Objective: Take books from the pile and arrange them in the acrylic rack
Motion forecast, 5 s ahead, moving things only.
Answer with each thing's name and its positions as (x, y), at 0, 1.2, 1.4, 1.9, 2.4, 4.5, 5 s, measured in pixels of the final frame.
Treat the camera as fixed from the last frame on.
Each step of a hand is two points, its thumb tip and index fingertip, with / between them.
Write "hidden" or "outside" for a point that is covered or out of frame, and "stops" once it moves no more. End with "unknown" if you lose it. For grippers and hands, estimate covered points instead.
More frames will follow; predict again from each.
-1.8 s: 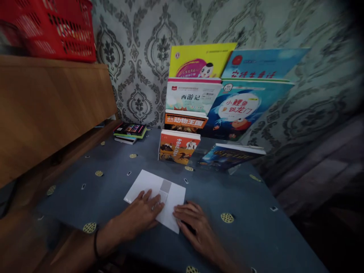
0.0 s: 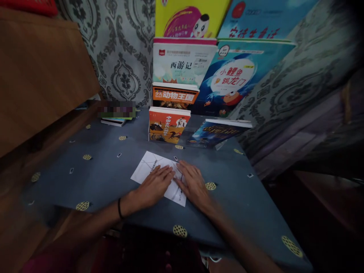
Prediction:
thin white booklet: (160, 177) (163, 177) (160, 176) (163, 176) (161, 175) (170, 179) (171, 188)
left hand: (164, 183)/(175, 174) (150, 167)/(155, 159) (167, 185)/(170, 172) (135, 181)/(142, 170) (135, 180)/(142, 170) (148, 166)/(152, 156) (141, 171)/(138, 164)
right hand: (177, 176)/(174, 165) (170, 187)/(177, 167) (167, 192)/(177, 168) (145, 209)/(154, 176) (163, 229)/(166, 190) (170, 183)/(163, 164) (171, 170)/(172, 168)

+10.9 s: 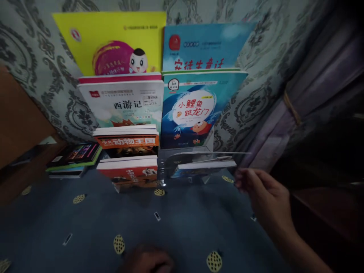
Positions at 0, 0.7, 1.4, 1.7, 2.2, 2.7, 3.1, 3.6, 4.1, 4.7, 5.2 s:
black book with pink trim: (74, 155) (74, 155) (73, 157) (71, 164) (64, 192) (75, 238) (98, 267) (108, 257) outside (153, 272) (170, 270)
left hand: (170, 268)/outside (94, 187)/(99, 185) (88, 165)/(86, 157) (77, 173)/(83, 163) (64, 211)/(79, 194) (80, 263)/(95, 235) outside/(122, 271) (88, 246)/(97, 227) (110, 256)/(119, 235) (133, 258)/(140, 234) (140, 261)/(146, 236)
right hand: (245, 168)/(237, 172) (126, 271)/outside (110, 272)/outside outside outside outside (119, 270)/(112, 265) (121, 269)/(114, 263) (127, 266)/(120, 262) (150, 263)/(140, 243) (183, 248)/(170, 234)

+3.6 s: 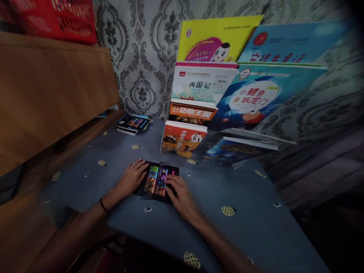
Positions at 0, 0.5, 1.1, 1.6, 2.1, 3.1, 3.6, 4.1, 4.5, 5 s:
black book with pink trim: (155, 181) (169, 193) (184, 199) (195, 203) (200, 206) (195, 209) (196, 217) (196, 220) (194, 208) (193, 207)
left hand: (145, 171)/(149, 165) (158, 180)/(164, 173) (173, 186)/(178, 177) (177, 189)/(182, 180) (180, 187)/(188, 179) (179, 190)/(186, 185) (184, 208)/(190, 199) (178, 214)/(188, 204) (177, 185)/(180, 181) (172, 191)/(179, 184)
right hand: (167, 186)/(162, 183) (171, 186)/(166, 183) (184, 192)/(178, 181) (208, 196)/(199, 185) (191, 201)/(186, 187) (207, 218)/(209, 198) (207, 235)/(209, 210) (207, 237)/(214, 218) (209, 245)/(208, 230) (168, 192)/(167, 174)

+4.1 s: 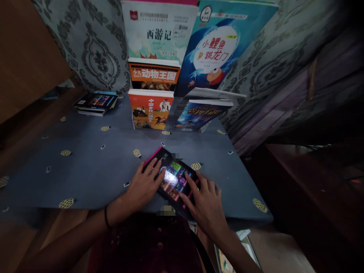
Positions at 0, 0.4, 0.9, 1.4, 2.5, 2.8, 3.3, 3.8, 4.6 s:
black book with pink trim: (172, 180) (170, 171) (169, 170) (170, 170) (170, 172) (171, 171) stops
left hand: (156, 179)/(164, 169) (153, 156)/(156, 152) (149, 163)/(155, 155) (149, 161)/(155, 153) (164, 160)/(166, 148) (168, 162)/(171, 148) (178, 161)/(184, 154) (181, 173)/(189, 167) (186, 202)/(195, 198)
right hand: (181, 189)/(186, 174) (182, 194)/(182, 184) (143, 164)/(142, 148) (149, 160)/(148, 147) (182, 153)/(173, 144) (185, 149)/(178, 140) (192, 143)/(180, 138) (191, 143)/(180, 138) (191, 146)/(178, 141)

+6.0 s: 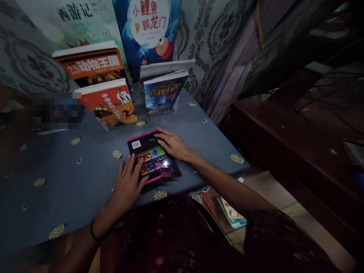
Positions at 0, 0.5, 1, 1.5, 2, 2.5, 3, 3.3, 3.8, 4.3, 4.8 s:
black book with pink trim: (152, 158) (152, 155) (155, 156) (155, 156) (155, 156) (151, 154) (139, 149) (140, 149) (142, 147) stops
left hand: (146, 175)/(143, 158) (158, 172)/(159, 161) (174, 176)/(172, 171) (175, 176)/(172, 170) (167, 181)/(175, 177) (172, 182)/(174, 177) (148, 162)/(144, 163) (165, 153)/(161, 148) (166, 150)/(162, 149) stops
right hand: (157, 141)/(152, 136) (172, 142)/(165, 140) (175, 170)/(167, 163) (177, 173)/(167, 164) (177, 169)/(168, 164) (163, 139)/(156, 136) (160, 140)/(158, 144) (157, 132)/(151, 137) (159, 136)/(154, 141) (159, 137)/(157, 143) (159, 137)/(158, 143)

